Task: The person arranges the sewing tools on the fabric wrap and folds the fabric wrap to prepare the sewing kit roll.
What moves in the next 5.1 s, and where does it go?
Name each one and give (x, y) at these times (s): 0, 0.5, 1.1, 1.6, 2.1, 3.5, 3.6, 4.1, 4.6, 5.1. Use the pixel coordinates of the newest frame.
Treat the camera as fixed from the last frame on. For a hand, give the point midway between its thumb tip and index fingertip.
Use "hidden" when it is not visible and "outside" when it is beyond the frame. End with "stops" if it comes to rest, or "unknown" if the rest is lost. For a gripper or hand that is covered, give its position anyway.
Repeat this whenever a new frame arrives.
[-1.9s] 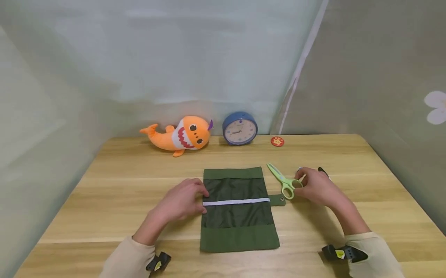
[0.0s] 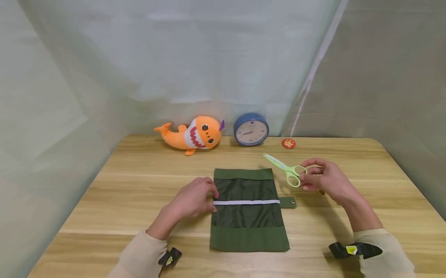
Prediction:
light green scissors: (287, 170) (280, 169) (271, 172) (261, 176) (254, 181) (236, 183) (234, 183) (227, 186) (224, 191) (223, 192)
right hand: (294, 172) (287, 171) (279, 171) (268, 172) (259, 172) (234, 169) (232, 169) (221, 169) (213, 173) (217, 169)

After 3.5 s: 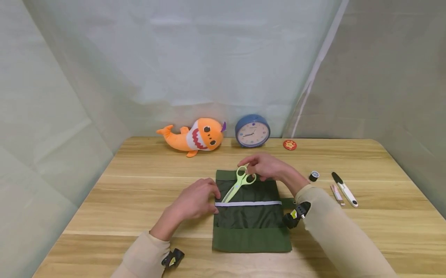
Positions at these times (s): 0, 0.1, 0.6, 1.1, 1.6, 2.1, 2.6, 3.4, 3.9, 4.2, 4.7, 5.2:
light green scissors: (238, 184) (236, 184) (229, 187) (226, 192) (225, 193) (224, 194) (223, 197) (222, 201) (223, 202) (223, 209) stops
right hand: (235, 170) (234, 170) (223, 171) (216, 175) (219, 170) (223, 179) (222, 183) (221, 185) (220, 185) (226, 176) (269, 161) (304, 167)

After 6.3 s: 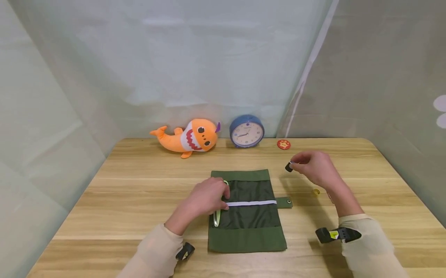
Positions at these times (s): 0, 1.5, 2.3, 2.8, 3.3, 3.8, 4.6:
black thread spool: (289, 167) (234, 195) (234, 195) (233, 196) (233, 197) (233, 198) (230, 201)
right hand: (284, 165) (230, 192) (226, 193) (226, 194) (225, 194) (225, 196) (224, 204)

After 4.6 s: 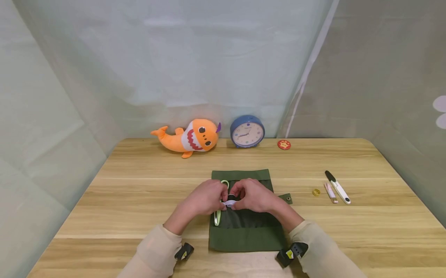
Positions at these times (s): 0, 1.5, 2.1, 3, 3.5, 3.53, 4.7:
white thread snips with black cap: (338, 188) (338, 188) (338, 187) (338, 187) (338, 186) (338, 186) (334, 176)
left hand: (216, 207) (217, 207) (226, 202) (233, 202) (233, 205) stops
right hand: (224, 204) (225, 202) (291, 168) (338, 196) (340, 197) (340, 197) (339, 182)

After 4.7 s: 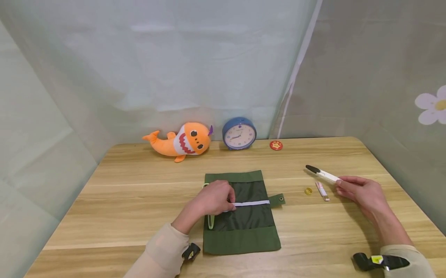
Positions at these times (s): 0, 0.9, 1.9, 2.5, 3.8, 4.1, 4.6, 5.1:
white thread snips with black cap: (324, 175) (294, 163) (261, 172) (252, 177) (241, 187) (239, 191) (237, 199) (237, 202)
right hand: (330, 181) (301, 166) (265, 166) (256, 168) (235, 175) (232, 177) (229, 183) (229, 187)

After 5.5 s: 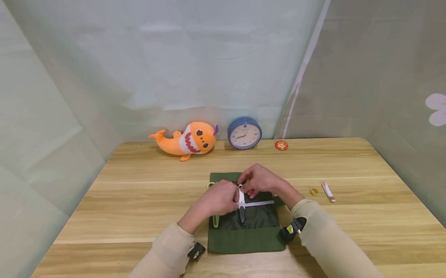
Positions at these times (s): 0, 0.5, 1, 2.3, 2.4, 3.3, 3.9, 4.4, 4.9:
white thread snips with black cap: (241, 204) (241, 205) (242, 206) (243, 213) stops
small pink and white needle case: (328, 192) (328, 192) (328, 192) (328, 192) (328, 192) (329, 191) (325, 182) (307, 172) (285, 170)
left hand: (229, 206) (229, 206) (229, 205) (244, 200) (243, 202) (240, 205) stops
right hand: (233, 189) (233, 190) (232, 191) (323, 186) (325, 191) (326, 200) (321, 188) (305, 176) (284, 169)

